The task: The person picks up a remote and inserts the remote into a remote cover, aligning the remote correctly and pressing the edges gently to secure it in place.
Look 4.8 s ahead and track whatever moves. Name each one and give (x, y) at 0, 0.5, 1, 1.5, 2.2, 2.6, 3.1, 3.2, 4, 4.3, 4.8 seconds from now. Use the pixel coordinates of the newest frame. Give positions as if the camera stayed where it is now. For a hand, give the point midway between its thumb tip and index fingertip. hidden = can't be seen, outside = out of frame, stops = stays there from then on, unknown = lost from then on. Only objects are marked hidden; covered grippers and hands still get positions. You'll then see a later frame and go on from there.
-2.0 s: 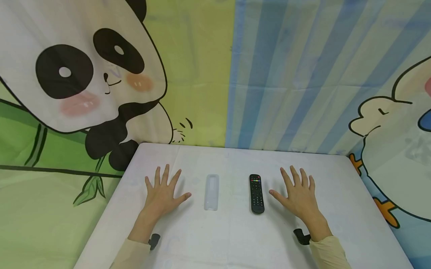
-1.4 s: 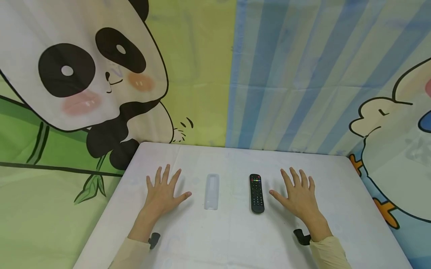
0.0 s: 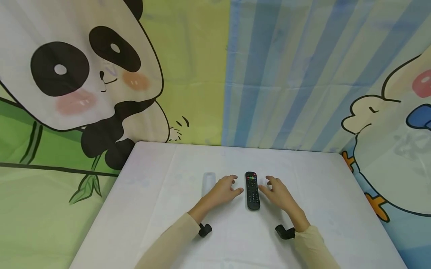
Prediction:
black remote control: (253, 191) (252, 191) (253, 191) (239, 185) (232, 177) (236, 169) (234, 174) (234, 176) (234, 177) (234, 179) (234, 174)
left hand: (238, 184) (246, 189) (248, 191) (234, 185) (226, 178) (227, 178) (229, 175) (230, 175) (229, 176) (229, 178) (214, 177)
right hand: (262, 182) (256, 186) (255, 188) (242, 183) (234, 178) (238, 171) (238, 175) (238, 176) (240, 170) (237, 171) (237, 168)

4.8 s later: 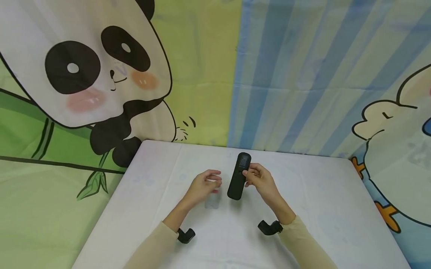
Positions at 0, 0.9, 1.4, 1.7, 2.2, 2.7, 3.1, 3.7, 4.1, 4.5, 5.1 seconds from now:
black remote control: (239, 176) (222, 168) (220, 170) (218, 171) (225, 168) (235, 168) (234, 170) (226, 163) (228, 164) (231, 166) (230, 163)
translucent silicone remote cover: (213, 197) (213, 197) (211, 190) (211, 190) (215, 191) (225, 193) (228, 195) (228, 190) (229, 191) (227, 192) (227, 188)
left hand: (219, 178) (207, 185) (207, 185) (208, 184) (213, 180) (224, 182) (227, 184) (224, 177) (227, 179) (229, 182) (225, 179)
right hand: (243, 170) (225, 162) (222, 165) (220, 166) (227, 163) (237, 163) (237, 163) (234, 179) (234, 181) (233, 186) (235, 185)

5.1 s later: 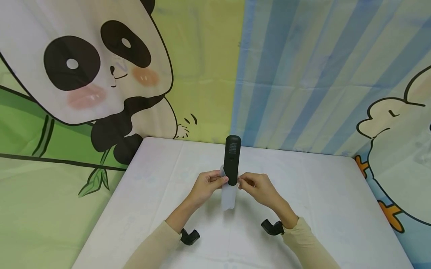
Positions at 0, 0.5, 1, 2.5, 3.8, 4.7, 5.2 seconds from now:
black remote control: (232, 161) (235, 165) (239, 171) (233, 179) (230, 180) (230, 187) (226, 187)
translucent silicone remote cover: (229, 189) (231, 193) (232, 199) (231, 196) (228, 191) (227, 193) (223, 194)
left hand: (227, 177) (228, 181) (231, 187) (228, 181) (229, 177) (229, 187) (226, 185)
right hand: (237, 183) (238, 184) (244, 156) (234, 161) (234, 169) (234, 185) (235, 187)

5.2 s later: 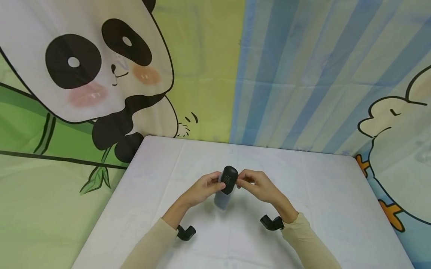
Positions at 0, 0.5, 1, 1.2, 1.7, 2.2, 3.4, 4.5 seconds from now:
black remote control: (226, 185) (227, 188) (229, 184) (229, 182) (229, 179) (231, 183) (235, 190) (228, 188)
translucent silicone remote cover: (224, 193) (223, 194) (226, 189) (226, 186) (226, 184) (229, 188) (234, 195) (228, 191)
left hand: (226, 184) (227, 185) (229, 186) (229, 185) (232, 179) (233, 178) (227, 181) (220, 171)
right hand: (236, 186) (233, 192) (246, 179) (247, 178) (241, 176) (237, 174) (240, 176) (228, 177)

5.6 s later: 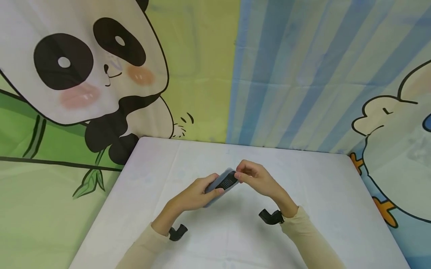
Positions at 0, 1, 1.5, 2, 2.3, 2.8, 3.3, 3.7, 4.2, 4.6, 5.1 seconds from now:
black remote control: (221, 186) (218, 186) (222, 177) (231, 185) (232, 190) (235, 191) (230, 186) (224, 186) (224, 187) (226, 181) (228, 191)
translucent silicone remote cover: (220, 187) (218, 186) (222, 177) (231, 186) (232, 191) (234, 193) (230, 186) (224, 186) (224, 187) (226, 182) (228, 192)
left hand: (222, 191) (216, 191) (225, 181) (233, 181) (234, 186) (235, 195) (233, 190) (225, 193) (226, 193) (228, 183) (230, 183)
right hand: (234, 178) (239, 186) (237, 176) (241, 175) (242, 175) (244, 175) (242, 173) (243, 181) (242, 185) (240, 174) (240, 185)

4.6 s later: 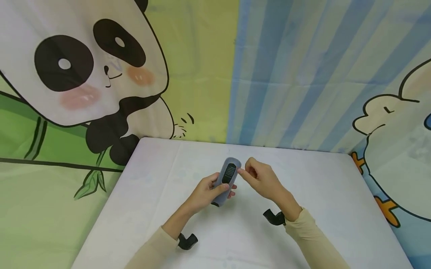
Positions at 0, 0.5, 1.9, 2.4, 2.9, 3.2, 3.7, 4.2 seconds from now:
black remote control: (226, 182) (228, 192) (245, 191) (242, 190) (238, 178) (233, 183) (226, 186) (226, 182)
translucent silicone remote cover: (226, 182) (228, 192) (245, 192) (242, 191) (238, 179) (233, 184) (226, 186) (226, 182)
left hand: (229, 183) (230, 183) (231, 188) (229, 182) (236, 185) (232, 187) (223, 195) (224, 191)
right hand: (241, 174) (241, 185) (241, 176) (238, 177) (238, 170) (240, 168) (246, 185) (242, 181)

